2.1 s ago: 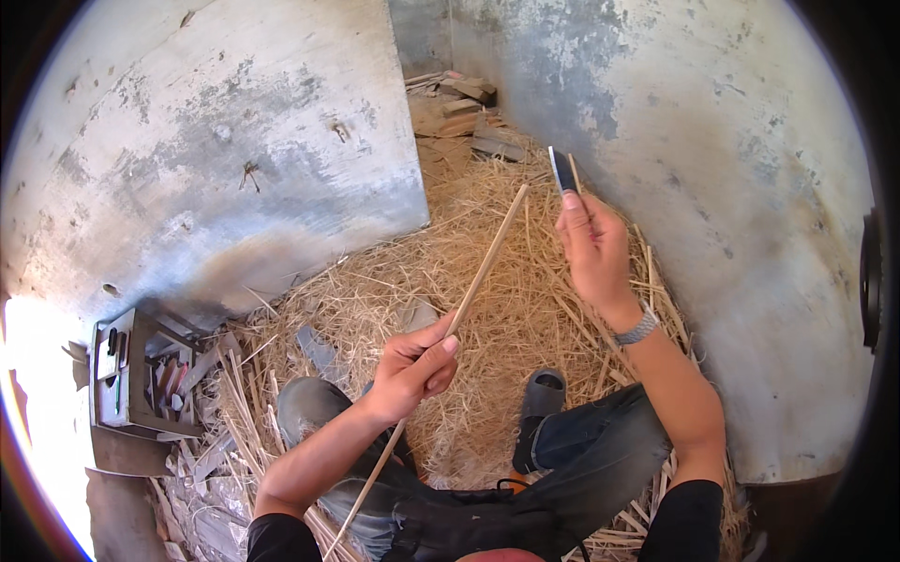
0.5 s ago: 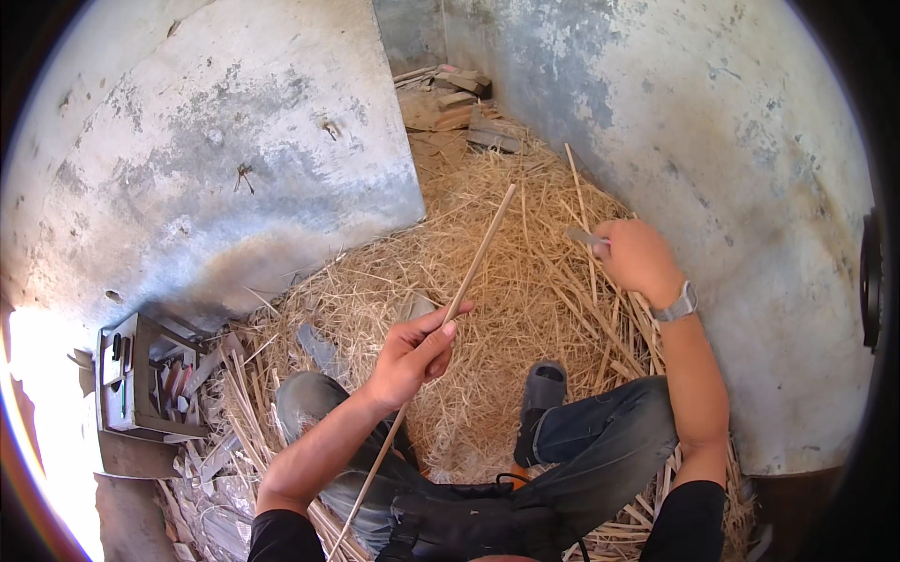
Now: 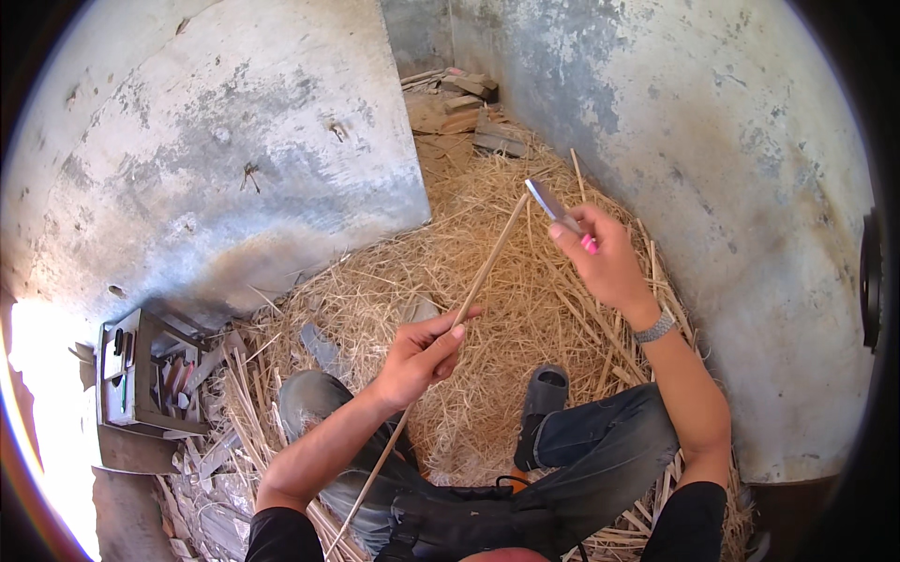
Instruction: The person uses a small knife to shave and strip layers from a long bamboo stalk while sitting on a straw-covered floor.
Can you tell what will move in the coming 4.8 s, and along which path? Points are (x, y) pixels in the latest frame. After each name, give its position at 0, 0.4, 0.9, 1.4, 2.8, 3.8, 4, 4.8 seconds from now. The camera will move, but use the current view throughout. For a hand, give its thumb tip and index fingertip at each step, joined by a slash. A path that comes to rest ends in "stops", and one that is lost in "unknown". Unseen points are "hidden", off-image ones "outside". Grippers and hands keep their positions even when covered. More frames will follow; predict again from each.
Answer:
long thin bamboo strip: (444, 347) (445, 359) (442, 352) (424, 350) (419, 372) (431, 377) (428, 370) (428, 378)
small pink-handled knife: (567, 223) (541, 248) (502, 277) (488, 270) (567, 186) (620, 206) (545, 230) (545, 205)
left hand: (461, 329)/(480, 310) (474, 336)/(484, 306) (466, 332)/(474, 292) (446, 330)/(454, 285) (442, 356)/(453, 314) (456, 364)/(468, 326) (454, 354)/(462, 310) (443, 377)/(458, 331)
right hand: (556, 233)/(566, 230) (507, 252)/(520, 250) (503, 279)/(515, 298) (480, 267)/(516, 276) (566, 186)/(586, 214) (590, 191)/(605, 213) (547, 235)/(557, 261) (542, 214)/(561, 241)

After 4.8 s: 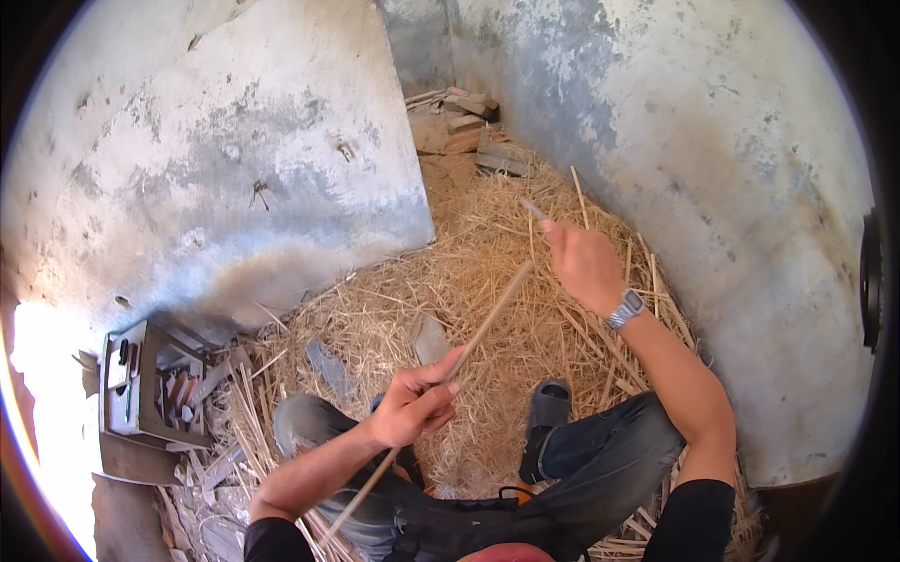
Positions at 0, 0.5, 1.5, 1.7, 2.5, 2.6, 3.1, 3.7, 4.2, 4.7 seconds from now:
long thin bamboo strip: (437, 389) (448, 392) (431, 416) (412, 399) (430, 414) (416, 407) (423, 407) (435, 406) (454, 406) (439, 390)
small pink-handled knife: (548, 223) (548, 273) (542, 223) (555, 219) (549, 216) (548, 223) (499, 274) (536, 296) (557, 274) (552, 271)
left hand: (452, 388)/(467, 344) (476, 368)/(493, 340) (469, 393)/(495, 347) (446, 359)/(454, 307) (464, 374)/(472, 324) (451, 359)/(455, 313) (456, 365)/(460, 320) (466, 355)/(483, 316) (476, 357)/(504, 357) (451, 335)/(482, 347)
right hand: (545, 232)/(564, 257) (512, 279)/(518, 272) (541, 225)/(560, 244) (558, 225)/(563, 253) (542, 227)/(558, 246) (547, 229)/(560, 252) (495, 278)/(516, 287) (493, 297)/(503, 295) (521, 269)/(532, 285) (553, 247)/(526, 297)

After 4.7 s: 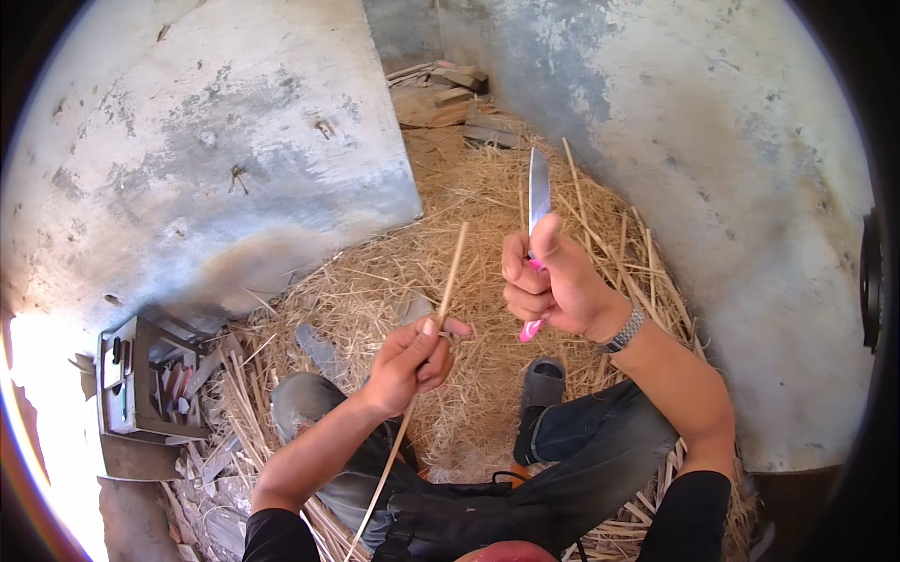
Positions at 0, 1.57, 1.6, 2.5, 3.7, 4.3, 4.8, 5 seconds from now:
long thin bamboo strip: (419, 379) (401, 351) (401, 351) (402, 357) stops
small pink-handled knife: (536, 250) (440, 346) stops
left hand: (430, 320)/(464, 332) (425, 314)/(443, 309) (426, 315)/(444, 309) (436, 327)/(438, 331) (432, 319)/(453, 317) (431, 343)/(449, 320) stops
right hand: (537, 223)/(508, 279) (436, 293)/(461, 387) (436, 292)/(464, 386) (432, 298)/(459, 381) (431, 307)/(435, 376) (429, 310)/(458, 387) stops

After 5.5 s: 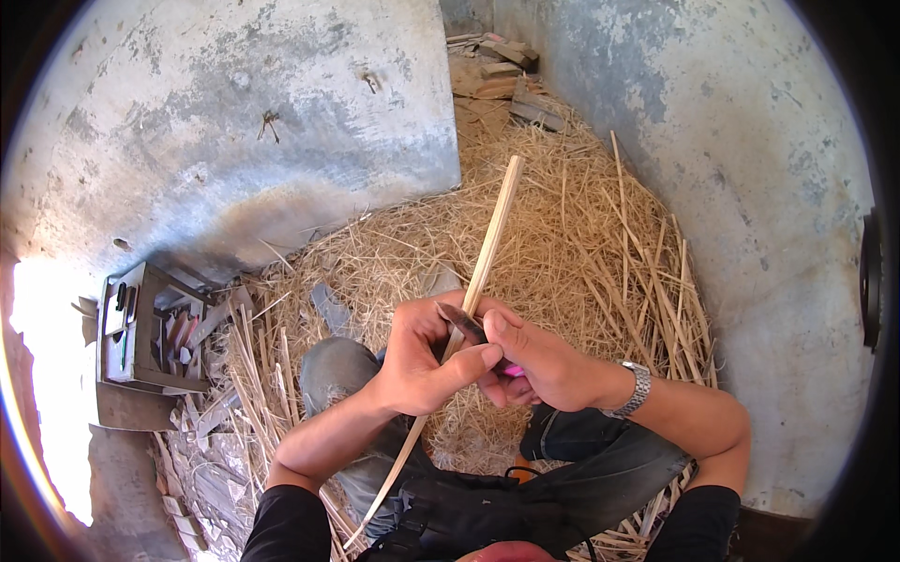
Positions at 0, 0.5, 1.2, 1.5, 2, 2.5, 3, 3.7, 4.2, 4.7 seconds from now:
small pink-handled knife: (494, 351) (495, 352) (492, 363) (490, 361) (493, 363) (497, 368) (497, 374) (497, 374) (498, 374) (488, 354)
left hand: (493, 347)/(508, 322) (490, 346)/(491, 341) (498, 349)/(508, 322) (490, 347)/(507, 327) (501, 359)/(514, 333) (507, 362)/(514, 353) (507, 369)/(521, 334) (500, 368)/(514, 339) (505, 368)/(523, 333) (499, 329)/(510, 322)
right hand: (499, 306)/(473, 379) (496, 306)/(475, 396) (495, 306)/(488, 401) (494, 309)/(500, 408) (503, 312)/(503, 409) (504, 314)/(502, 414) (510, 319)/(476, 413) (513, 324)/(441, 354) (518, 331)/(447, 366) (492, 306)/(453, 358)

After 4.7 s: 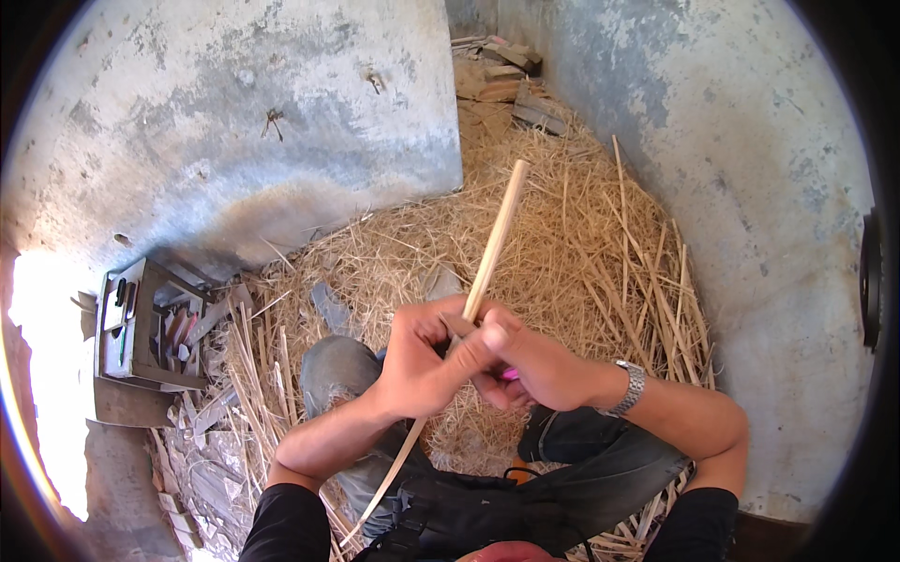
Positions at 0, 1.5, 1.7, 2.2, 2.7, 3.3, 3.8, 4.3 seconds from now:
long thin bamboo strip: (453, 350) (492, 352) (491, 354) (471, 358) (467, 348) (458, 346) (464, 345) (451, 341)
small pink-handled knife: (491, 354) (625, 195) (622, 196) (599, 206) (536, 266) (589, 194) (598, 186) (535, 258)
left hand: (503, 329)/(513, 322) (515, 339)/(528, 287) (510, 337)/(526, 287) (502, 330)/(523, 282) (494, 321)/(517, 279) (482, 312)/(510, 278) (498, 325)/(508, 279) (481, 315)/(495, 271)
right hand: (495, 306)/(455, 358) (636, 201)/(605, 219) (628, 200)/(611, 214) (596, 218)/(592, 241) (553, 257)/(558, 287) (582, 213)/(582, 243) (600, 195)/(598, 225) (550, 255)/(553, 275)

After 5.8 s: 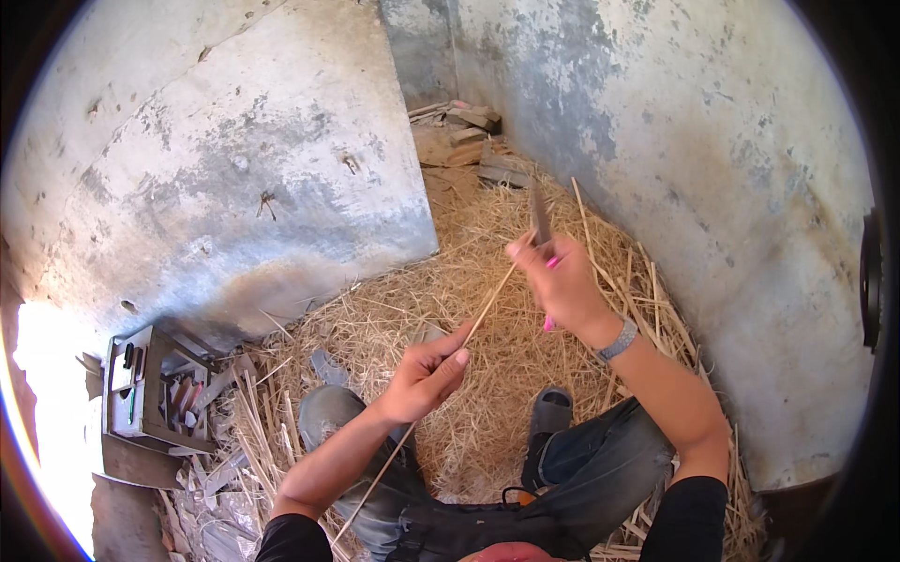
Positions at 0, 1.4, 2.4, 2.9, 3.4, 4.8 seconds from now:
long thin bamboo strip: (437, 384) (462, 347) (444, 327) (449, 332) (447, 323) (447, 313)
small pink-handled knife: (546, 251) (565, 215) (492, 277) (504, 261) (513, 239) (549, 239)
left hand: (464, 359)/(479, 323) (448, 381)/(464, 346) (430, 368)/(443, 334) (436, 368)/(448, 335) (434, 359)/(452, 328) (417, 343)/(439, 316)
right hand: (507, 255)/(516, 265) (566, 220)/(572, 253) (505, 267)/(524, 302) (511, 262)/(528, 293) (509, 250)/(517, 279) (551, 237)/(549, 264)

